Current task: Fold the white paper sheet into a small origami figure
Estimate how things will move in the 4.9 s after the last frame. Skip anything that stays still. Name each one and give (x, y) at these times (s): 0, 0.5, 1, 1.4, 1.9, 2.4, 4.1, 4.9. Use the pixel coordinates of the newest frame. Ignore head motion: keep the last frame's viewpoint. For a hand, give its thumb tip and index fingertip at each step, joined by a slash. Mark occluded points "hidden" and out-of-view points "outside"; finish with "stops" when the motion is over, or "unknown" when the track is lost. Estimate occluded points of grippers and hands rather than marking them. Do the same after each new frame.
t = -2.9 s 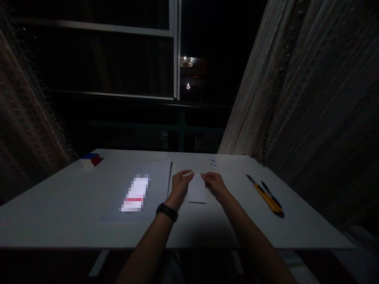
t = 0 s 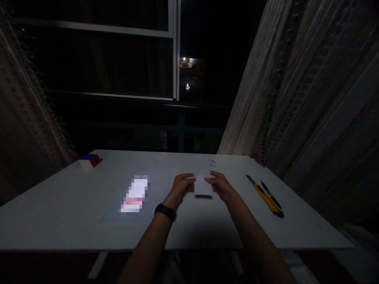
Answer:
folded white paper: (203, 185) (200, 188) (198, 186) (197, 184) (196, 190) (196, 187) (201, 186) (199, 182)
left hand: (197, 179)/(195, 175) (196, 177)/(195, 177) (197, 176)/(196, 177) (194, 176)/(192, 172) (198, 178)/(196, 176) (197, 176)/(195, 176) (198, 179)/(195, 174) (192, 172)/(192, 174)
right hand: (205, 180)/(204, 175) (208, 181)/(202, 179) (202, 177)/(202, 180) (201, 176)/(200, 182) (198, 181)/(199, 186) (199, 180)/(200, 184) (204, 173)/(204, 182) (204, 180)/(202, 177)

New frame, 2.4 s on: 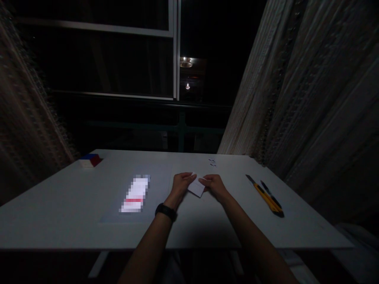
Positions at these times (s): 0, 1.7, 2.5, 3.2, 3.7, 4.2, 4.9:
folded white paper: (197, 187) (201, 185) (199, 182) (196, 178) (195, 179) (198, 180) (200, 178)
left hand: (198, 176)/(195, 176) (199, 178)/(196, 174) (193, 172)/(192, 173) (192, 171)/(191, 173) (192, 176)/(193, 176) (194, 172)/(195, 178) (193, 180)/(190, 164)
right hand: (199, 180)/(201, 183) (204, 172)/(205, 181) (204, 179)/(202, 176) (198, 188)/(194, 183) (199, 185)/(196, 186) (200, 183)/(201, 185) (204, 177)/(209, 169)

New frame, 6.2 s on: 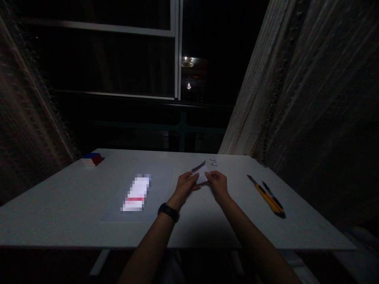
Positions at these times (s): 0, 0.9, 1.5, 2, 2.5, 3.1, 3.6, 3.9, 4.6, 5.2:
right hand: (206, 173)/(208, 176) (204, 178)/(205, 174) (202, 178)/(205, 172) (203, 178)/(205, 174) (205, 180)/(205, 174) (202, 181)/(200, 173) (206, 176)/(203, 173) (205, 177)/(203, 173) (204, 180)/(202, 174) (203, 180)/(202, 174)

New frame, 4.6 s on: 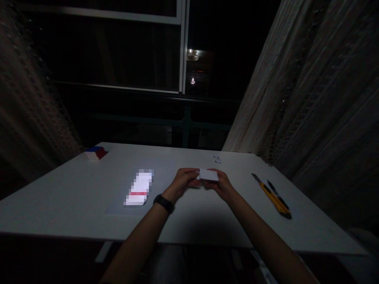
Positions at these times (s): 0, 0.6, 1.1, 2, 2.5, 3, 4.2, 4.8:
left hand: (200, 175)/(201, 171) (199, 174)/(199, 174) (199, 175)/(200, 174) (200, 176)/(199, 175) (201, 178)/(200, 177) (201, 180)/(199, 178) (200, 178)/(199, 173) (201, 178)/(200, 173)

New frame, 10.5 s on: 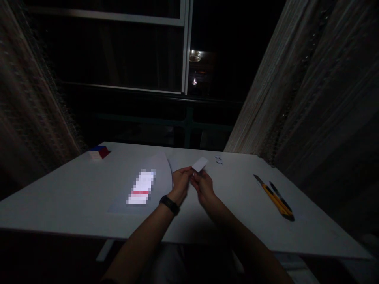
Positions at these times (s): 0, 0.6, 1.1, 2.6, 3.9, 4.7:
folded white paper: (200, 164) (200, 165) (201, 165) (203, 168) (202, 170) (202, 176)
left hand: (194, 171)/(193, 167) (194, 171)/(193, 167) (195, 172)/(195, 169) (198, 173)/(197, 171) (195, 174)/(196, 171) (199, 177)/(197, 174)
right hand: (194, 175)/(197, 170) (193, 175)/(198, 170) (195, 176)/(199, 170) (208, 175)/(209, 166) (210, 173)/(210, 168) (205, 173)/(206, 168)

